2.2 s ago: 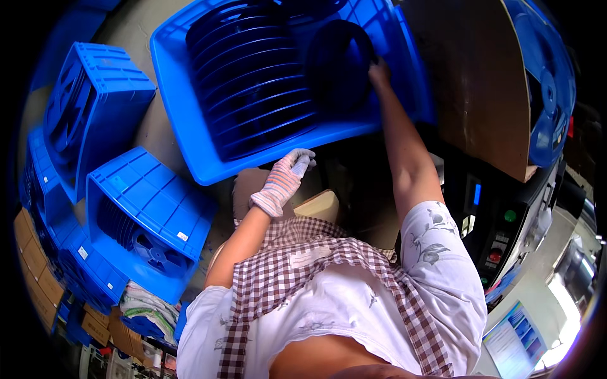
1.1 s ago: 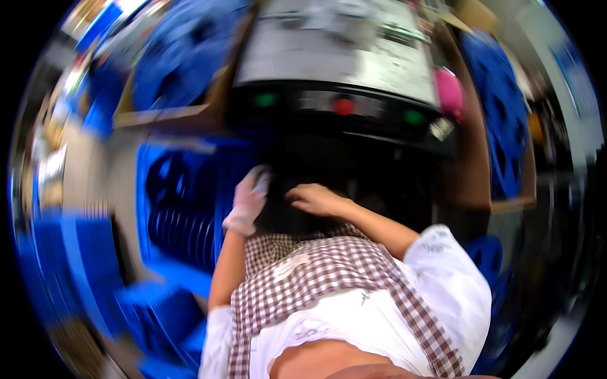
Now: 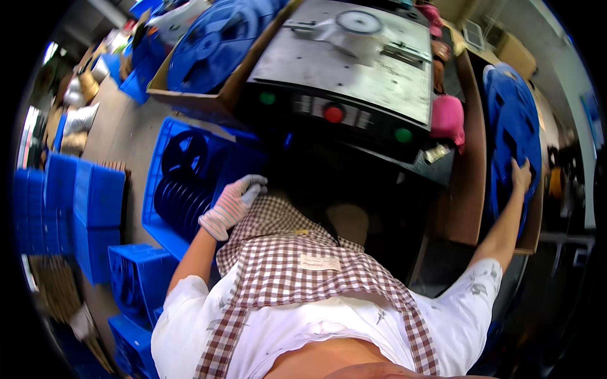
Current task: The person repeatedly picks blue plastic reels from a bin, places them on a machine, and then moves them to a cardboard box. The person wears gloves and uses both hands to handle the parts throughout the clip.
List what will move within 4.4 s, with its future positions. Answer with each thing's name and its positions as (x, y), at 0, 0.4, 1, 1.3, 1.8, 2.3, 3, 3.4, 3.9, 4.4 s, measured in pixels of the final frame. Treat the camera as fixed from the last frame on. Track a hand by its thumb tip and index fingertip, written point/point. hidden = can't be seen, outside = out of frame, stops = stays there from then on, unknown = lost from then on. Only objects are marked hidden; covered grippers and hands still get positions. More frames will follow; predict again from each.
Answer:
blue plastic reel half: (515, 166) (554, 171) (515, 128) (518, 136) (481, 224) (368, 242) (525, 202) (531, 204) (470, 180) (436, 225)
blue plastic reel half with hub: (213, 45) (213, 45) (213, 45) (213, 45) (213, 45) (213, 45) (217, 45) (200, 46) (260, 126) (375, 225)
left hand: (258, 188)/(265, 182) (241, 149)/(253, 141) (264, 191)/(272, 186) (268, 188)/(277, 183) (334, 167)/(354, 150) (317, 233)/(330, 208) (200, 63)/(195, 38) (178, 44)/(173, 19) (209, 103)/(223, 90) (285, 222)/(303, 213)
right hand: (513, 158)/(527, 157) (553, 167)/(564, 172) (506, 126)/(531, 135) (512, 134)/(533, 145) (493, 277)/(524, 215) (407, 274)/(405, 206) (519, 213)/(538, 213) (524, 209)/(544, 218) (438, 195)/(431, 165) (403, 203)/(364, 186)

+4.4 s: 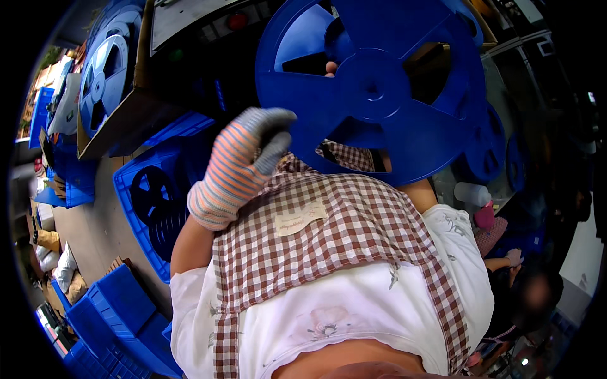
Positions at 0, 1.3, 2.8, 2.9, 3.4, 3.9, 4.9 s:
blue plastic reel half: (432, 52) (233, 89) outside outside outside outside outside
blue plastic reel half with hub: (372, 90) (184, 130) (241, 34) outside outside outside outside
left hand: (284, 140)/(295, 116) (228, 107)/(213, 78) (195, 46)/(203, 31) (171, 20)/(178, 6) outside outside (173, 61)/(138, 50)
right hand: (383, 53)/(335, 57) (236, 77)/(233, 36) outside outside unknown

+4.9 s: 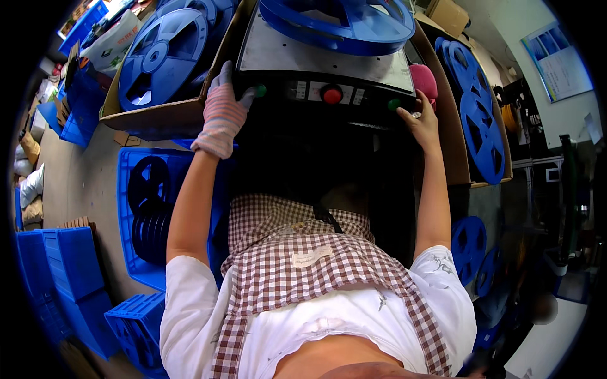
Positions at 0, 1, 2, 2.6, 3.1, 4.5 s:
blue plastic reel half: (339, 9) (343, 7) (350, 8) (320, 96) (351, 156) (287, 161)
blue plastic reel half with hub: (337, 28) (326, 25) (339, 24) (308, 132) (324, 164) (266, 164)
left hand: (250, 91)/(229, 61) (213, 221)/(210, 213) (231, 210)/(229, 202) (230, 152)/(197, 131) (337, 149)/(352, 127) (268, 90)/(276, 100)
right hand: (399, 109)/(416, 91) (349, 36)/(348, 18) (332, 22)/(324, 7) (373, 142)/(375, 116) (349, 178)/(344, 162) (360, 81)/(370, 76)

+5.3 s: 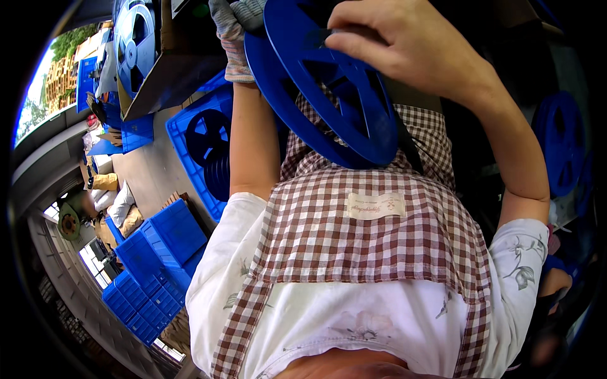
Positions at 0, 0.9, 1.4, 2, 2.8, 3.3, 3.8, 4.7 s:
blue plastic reel half: (330, 66) (343, 70) (346, 64) (358, 86) (329, 72) (338, 64) (286, 88) (221, 82)
blue plastic reel half with hub: (299, 99) (311, 89) (317, 83) (323, 85) (293, 101) (306, 94) (263, 121) (246, 108)
small metal trimming blade: (324, 41) (324, 65) (361, 94) (292, 94) (292, 18) hidden outside (169, 227)
left hand: (209, 6)/(262, 5) outside/(269, 1) outside/(273, 1) outside/(275, 7) (202, 4)/(244, 38) (205, 12)/(266, 8) (154, 94)/(201, 94) (106, 190)/(141, 182)
right hand: (338, 40)/(349, 33) (333, 45)/(356, 40) (364, 77)/(381, 65) (324, 61)/(327, 45) outside unknown

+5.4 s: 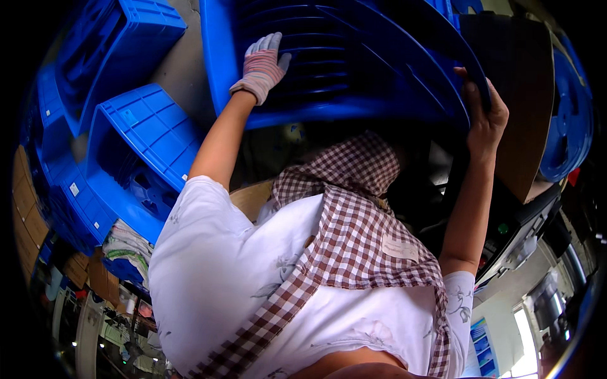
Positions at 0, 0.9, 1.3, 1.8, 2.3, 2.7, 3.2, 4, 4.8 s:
assembled blue plastic reel: hidden (383, 46) (383, 46) (348, 56) (341, 46) (341, 40) (360, 42) hidden hidden
blue plastic reel half: (427, 47) (306, 44) (297, 57) hidden hidden hidden hidden hidden hidden
blue plastic reel half with hub: (389, 62) (302, 61) (296, 71) hidden hidden hidden hidden hidden hidden
left hand: (284, 52)/(278, 33) (294, 79)/(290, 65) (357, 95)/(363, 86) (368, 90)/(362, 75) (373, 65)/(358, 53) (351, 67)/(346, 62) (388, 70)/(384, 55) (542, 126)/(557, 129) (531, 123)/(546, 112)
right hand: (466, 82)/(460, 66) (304, 49)/(287, 43) (403, 103)/(398, 87) (366, 175)/(364, 166) (363, 171)/(362, 163) (377, 156)/(375, 150) (380, 158)/(378, 150) (373, 217)/(374, 209) (375, 236)/(377, 229)

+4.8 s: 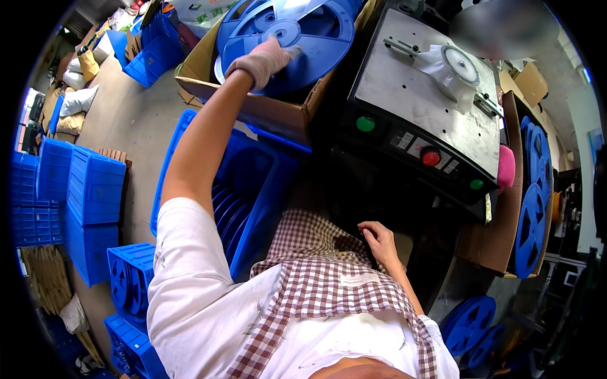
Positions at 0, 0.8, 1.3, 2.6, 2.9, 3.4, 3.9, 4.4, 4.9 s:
blue plastic reel half with hub: (286, 36) (98, 83) (112, 95) (429, 224) (412, 176) (330, 177) (296, 191) (309, 184) (334, 193)
blue plastic reel half with hub: hidden (267, 36) (269, 35) (268, 133) stops
blue plastic reel half: (531, 230) (531, 230) (531, 230) (531, 230) (523, 210) (535, 236) (353, 193) (367, 196) (385, 207)
left hand: (290, 66)/(288, 45) (96, 125)/(87, 113) (116, 142)/(107, 137) (388, 224)/(412, 182) (383, 188)/(388, 140) (351, 181)/(368, 143) (358, 199)/(360, 168) (345, 192)/(355, 168) (366, 205)/(359, 169)
right hand: (366, 229)/(361, 224) (332, 24)/(350, 19) (325, 17)/(333, 16) (514, 231)/(502, 214) (522, 214)/(536, 222) (524, 237)/(522, 222) (379, 204)/(398, 160) (383, 208)/(399, 161) (385, 206)/(398, 162)

